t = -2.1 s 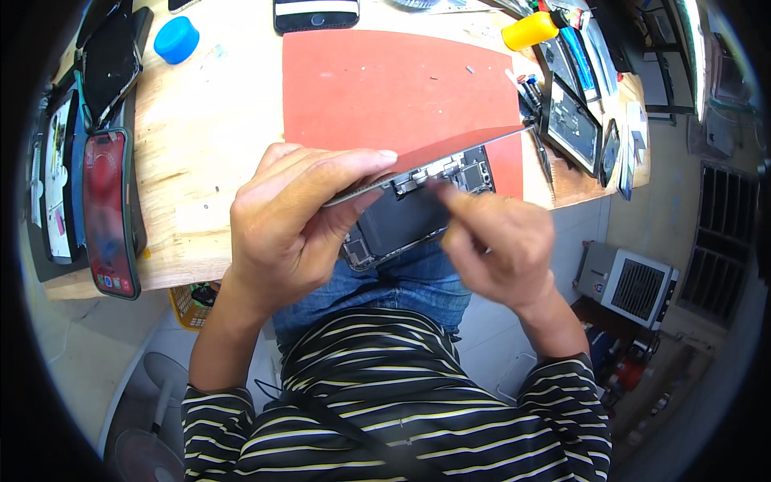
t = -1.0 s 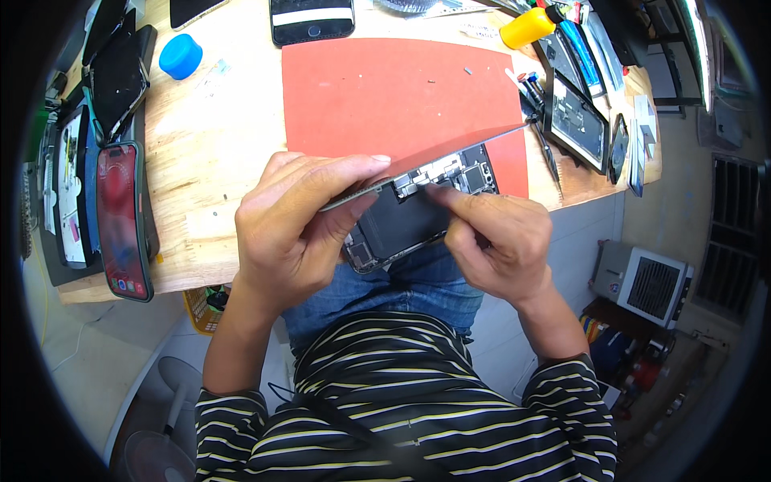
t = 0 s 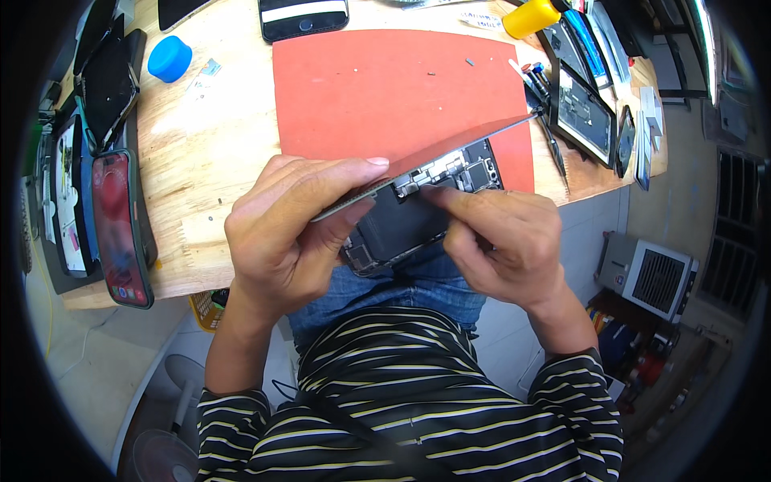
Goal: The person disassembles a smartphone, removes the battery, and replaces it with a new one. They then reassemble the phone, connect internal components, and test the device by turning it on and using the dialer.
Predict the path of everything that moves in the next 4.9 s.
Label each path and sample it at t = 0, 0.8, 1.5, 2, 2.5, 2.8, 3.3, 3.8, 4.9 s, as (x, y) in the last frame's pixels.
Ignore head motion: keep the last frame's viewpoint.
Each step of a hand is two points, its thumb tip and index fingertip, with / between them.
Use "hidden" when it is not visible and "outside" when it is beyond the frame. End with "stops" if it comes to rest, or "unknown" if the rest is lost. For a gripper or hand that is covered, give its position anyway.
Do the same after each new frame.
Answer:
phone display panel: (422, 160) (425, 164) (407, 147) (406, 124) (403, 127) (403, 125) (404, 128) (419, 131) (420, 134)
opened phone body with exposed battery: (419, 211) (419, 211) (419, 203) (419, 193) (411, 196) stops
left hand: (369, 204)/(379, 165) (374, 206)/(382, 169) (389, 293)/(242, 162) (355, 253)/(236, 131) (371, 254)/(374, 217) (385, 248)/(389, 204) (326, 172)/(290, 106) (344, 160)/(349, 133) (351, 166)/(357, 137)
right hand: (465, 217)/(435, 187) (434, 231)/(409, 196) (493, 131)/(482, 101) (492, 119)/(482, 105) (494, 110)/(485, 96) (490, 112)/(483, 99) (489, 136)/(486, 94) (439, 205)/(428, 180) (486, 187)/(430, 166)

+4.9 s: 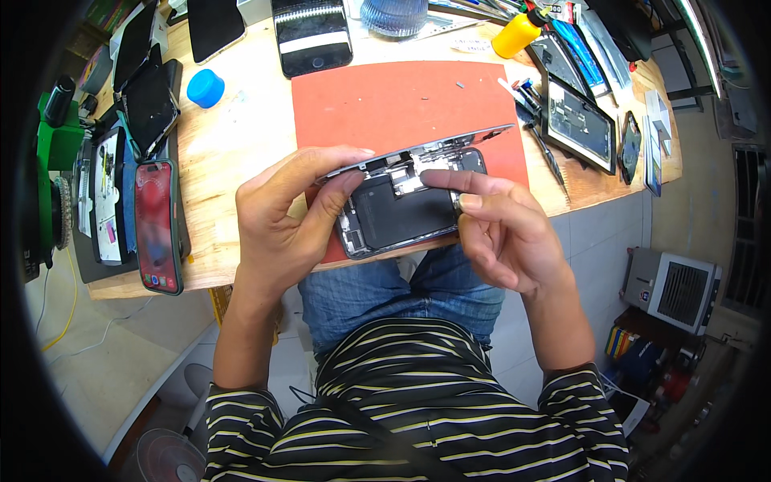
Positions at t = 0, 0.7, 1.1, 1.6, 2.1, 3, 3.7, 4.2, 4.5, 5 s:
phone display panel: (412, 151) (408, 135) (403, 135) (404, 138) (405, 136) (275, 150) (291, 162) (288, 160) (294, 161) (297, 158)
left hand: (356, 179)/(359, 155) (352, 149)/(353, 131) (346, 150)/(348, 130) (348, 151)/(353, 132) (354, 148)/(358, 128) (285, 212)/(263, 138) (295, 212)/(281, 146) (293, 208)/(280, 142) (299, 210)/(288, 142) (301, 202)/(290, 143)
right hand: (475, 194)/(429, 180) (447, 170)/(449, 163) (440, 169)/(447, 160) (440, 170)/(447, 162) (439, 171)/(446, 160) outside outside outside outside outside

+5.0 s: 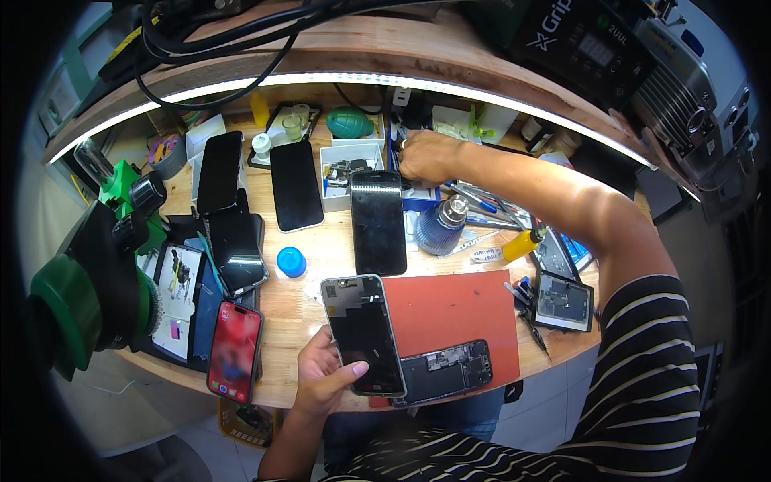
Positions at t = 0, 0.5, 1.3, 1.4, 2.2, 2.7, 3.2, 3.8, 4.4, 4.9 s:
phone display panel: (363, 335) (366, 335) (344, 333) (333, 335) (361, 360) (399, 387) (409, 391) (410, 390) (416, 398) (411, 398)
yellow cotton swab: hidden hidden (417, 165) (416, 159) (418, 388) (435, 366) (447, 372) (449, 367) (457, 376) (459, 378)
left hand: (365, 366)/(356, 321) (367, 366)/(358, 322) (360, 353)/(346, 317) (358, 350)/(340, 319) (377, 359)/(367, 331) (434, 387)/(417, 363) (443, 384)/(422, 360) (448, 386)/(428, 363) (457, 401)/(439, 379) (460, 403)/(437, 381)
right hand: (421, 180)/(418, 173) (422, 180)/(421, 172) (437, 166)/(435, 154) (438, 156)/(440, 146) (448, 393)/(452, 387) (458, 383)/(468, 384) (467, 385)/(467, 368) (460, 391)/(462, 369) (471, 396)/(474, 378) (474, 390)/(470, 375)

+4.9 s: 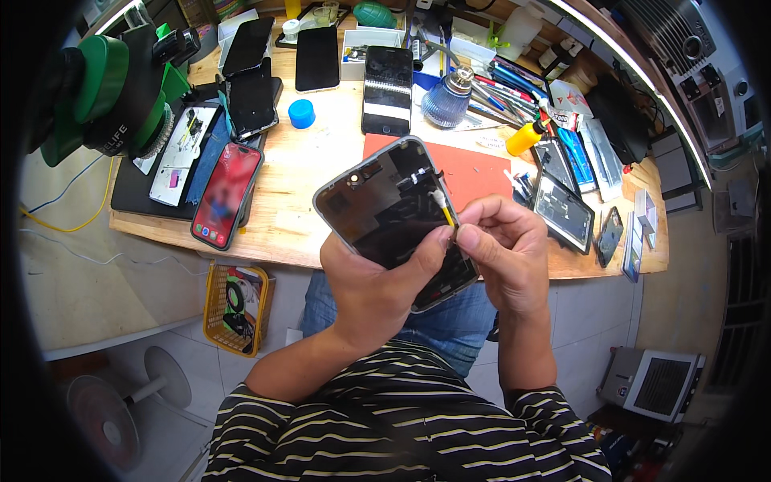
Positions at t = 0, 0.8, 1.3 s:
right hand: (463, 230)/(459, 215) (457, 240)/(462, 220) (460, 249)/(461, 232)

